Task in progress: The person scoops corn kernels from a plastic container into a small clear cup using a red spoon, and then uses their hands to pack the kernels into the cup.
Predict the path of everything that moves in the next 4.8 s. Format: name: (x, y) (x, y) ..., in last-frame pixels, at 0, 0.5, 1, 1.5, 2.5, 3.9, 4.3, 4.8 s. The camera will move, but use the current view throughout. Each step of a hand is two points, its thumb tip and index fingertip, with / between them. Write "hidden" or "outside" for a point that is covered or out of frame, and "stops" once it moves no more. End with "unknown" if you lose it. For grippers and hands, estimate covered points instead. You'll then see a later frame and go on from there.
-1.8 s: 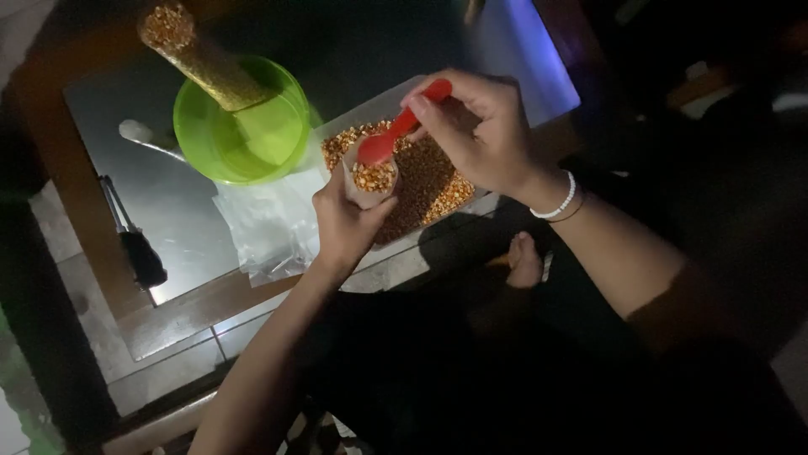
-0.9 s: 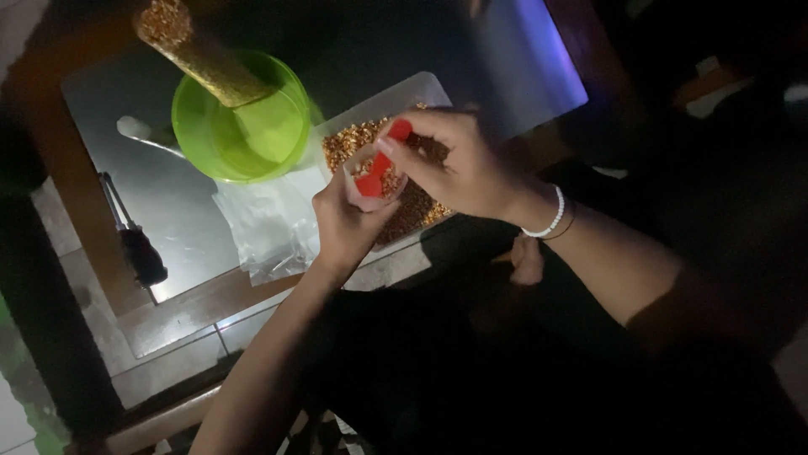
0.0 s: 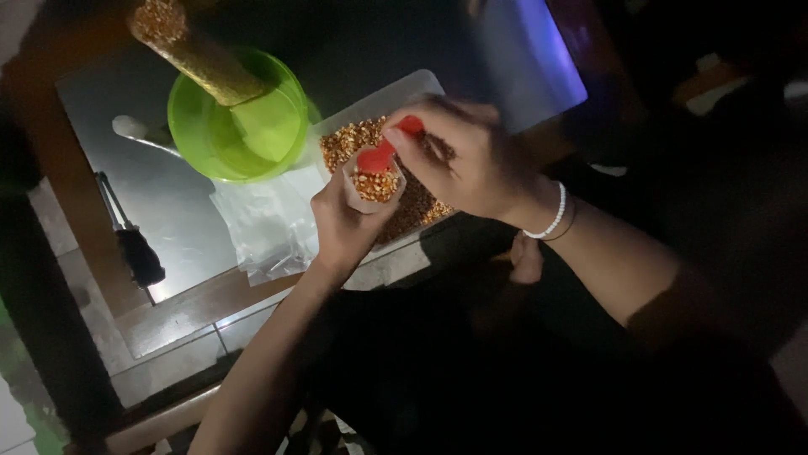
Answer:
red plastic spoon: (388, 147) (423, 95) (407, 102) (437, 80) (390, 151) (431, 73) (445, 55) (409, 104)
small clear plastic cup of kernels: (374, 181) (376, 179) (378, 176) (378, 175) (381, 182) (380, 180) (387, 170) (383, 168)
right hand: (394, 130)/(387, 133) (426, 77)/(418, 78) (402, 98)/(406, 110) (452, 46)/(443, 55) (396, 131)/(392, 140) (439, 48)/(431, 62) (461, 22)/(448, 32) (422, 64)/(414, 83)

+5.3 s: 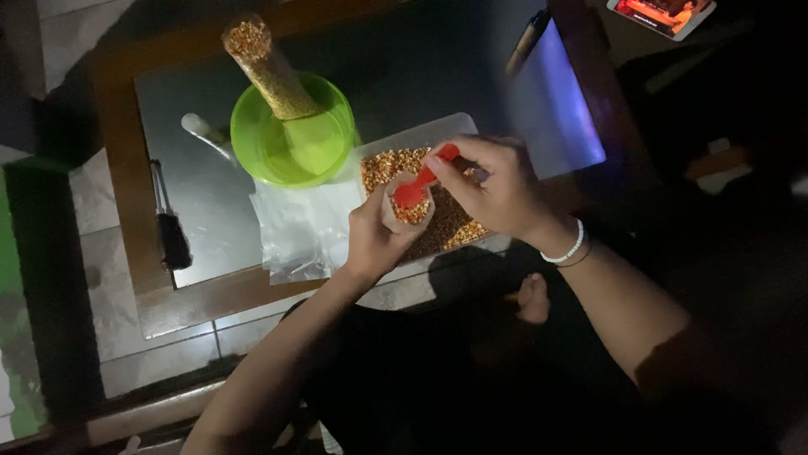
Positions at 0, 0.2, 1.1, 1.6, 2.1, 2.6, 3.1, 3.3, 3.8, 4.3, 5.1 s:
red plastic spoon: (425, 176) (471, 117) (454, 139) (464, 123) (437, 156) (441, 148) (444, 143) (465, 127) (453, 140) (428, 168) (421, 144)
left hand: (429, 215)/(408, 181) (422, 225)/(402, 187) (421, 217)/(401, 196) (417, 221)/(399, 187) (418, 221)/(399, 182) (420, 213)/(398, 192) (413, 223)/(395, 185) (413, 221)/(392, 192) (416, 222)/(399, 179) (424, 219)/(401, 192) (421, 220)/(397, 195)
right hand: (432, 156)/(430, 172) (482, 99)/(476, 98) (463, 115)/(460, 131) (478, 101)/(465, 106) (449, 140)/(440, 140) (432, 138)/(423, 144) (452, 123)/(449, 132) (477, 104)/(468, 115) (468, 118)/(455, 123) (436, 149)/(427, 156) (417, 149)/(427, 157)

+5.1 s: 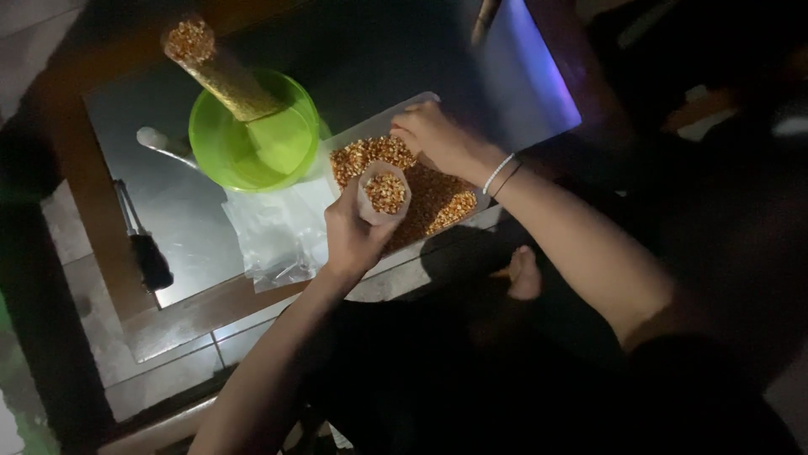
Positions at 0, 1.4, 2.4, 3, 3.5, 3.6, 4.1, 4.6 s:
red plastic spoon: (394, 130) (434, 96) (407, 149) (402, 160) (398, 181) (403, 165) (397, 179) (393, 181)
right hand: (391, 135)/(402, 142) (443, 73)/(433, 85) (413, 127)/(407, 134) (410, 141)/(403, 148) (403, 164)/(398, 172) (410, 145)/(405, 155) (405, 170)/(396, 169) (401, 175)/(394, 170)

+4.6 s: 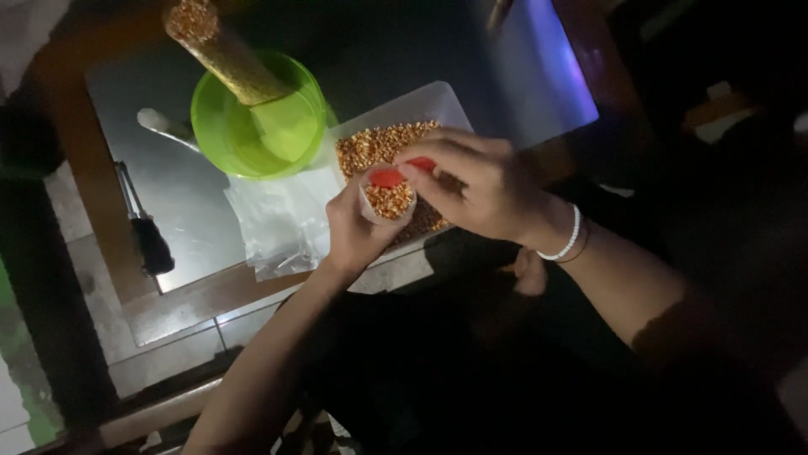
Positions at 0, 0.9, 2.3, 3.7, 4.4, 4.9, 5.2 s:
red plastic spoon: (400, 173) (413, 168) (429, 110) (410, 151) (414, 114) (413, 114) (428, 109)
left hand: (412, 204)/(388, 169) (408, 205)/(387, 170) (402, 212)/(381, 161) (410, 203)/(385, 168) (395, 202)/(376, 164) (404, 199)/(380, 170) (402, 200)/(380, 175)
right hand: (408, 167)/(401, 162) (423, 154)/(413, 154) (434, 91)/(434, 106) (418, 135)/(412, 141) (413, 109)/(406, 111) (404, 114)/(411, 130) (431, 95)/(428, 108)

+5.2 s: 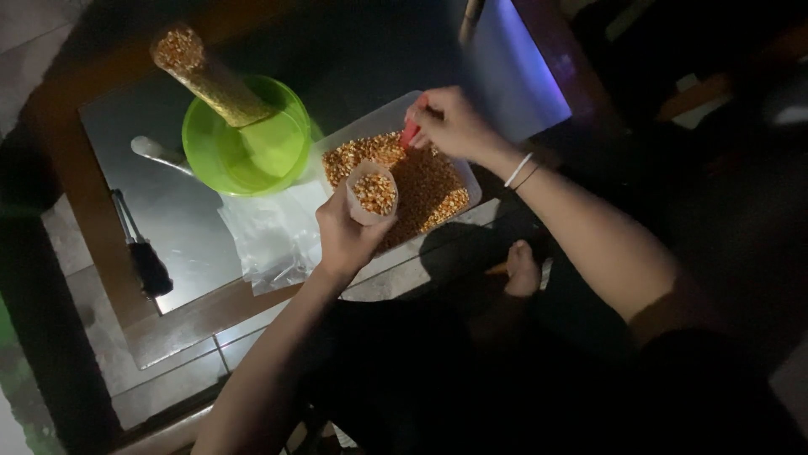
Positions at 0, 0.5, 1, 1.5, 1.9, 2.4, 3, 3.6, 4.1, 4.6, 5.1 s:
red plastic spoon: (413, 123) (431, 95) (402, 132) (385, 169) (407, 128) (395, 129) (413, 116) (417, 117) (389, 156) (396, 121) (392, 129)
right hand: (414, 109)/(412, 121) (442, 74)/(432, 81) (409, 111)/(403, 120) (390, 153)/(387, 162) (419, 107)/(409, 119) (392, 116)/(403, 137) (424, 91)/(417, 103) (427, 95)/(415, 103) (397, 138)/(391, 148) (394, 125)/(389, 128) (381, 131)/(398, 151)

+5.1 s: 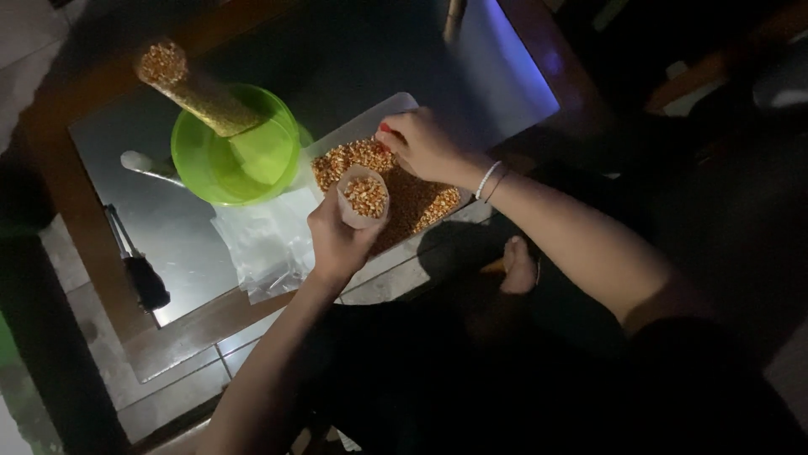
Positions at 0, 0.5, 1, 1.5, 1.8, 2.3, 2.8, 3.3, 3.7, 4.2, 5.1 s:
red plastic spoon: (384, 131) (407, 109) (404, 118) (376, 174) (398, 110) (376, 136) (408, 126) (418, 103) (384, 150) (384, 131) (411, 107)
right hand: (373, 133)/(391, 153) (418, 85)/(409, 96) (415, 96)/(403, 103) (384, 157)/(374, 161) (406, 95)/(399, 100) (368, 135)/(377, 143) (413, 104)/(414, 117) (430, 77)/(419, 87) (389, 136)/(382, 137) (386, 130)/(375, 139) (417, 86)/(410, 96)

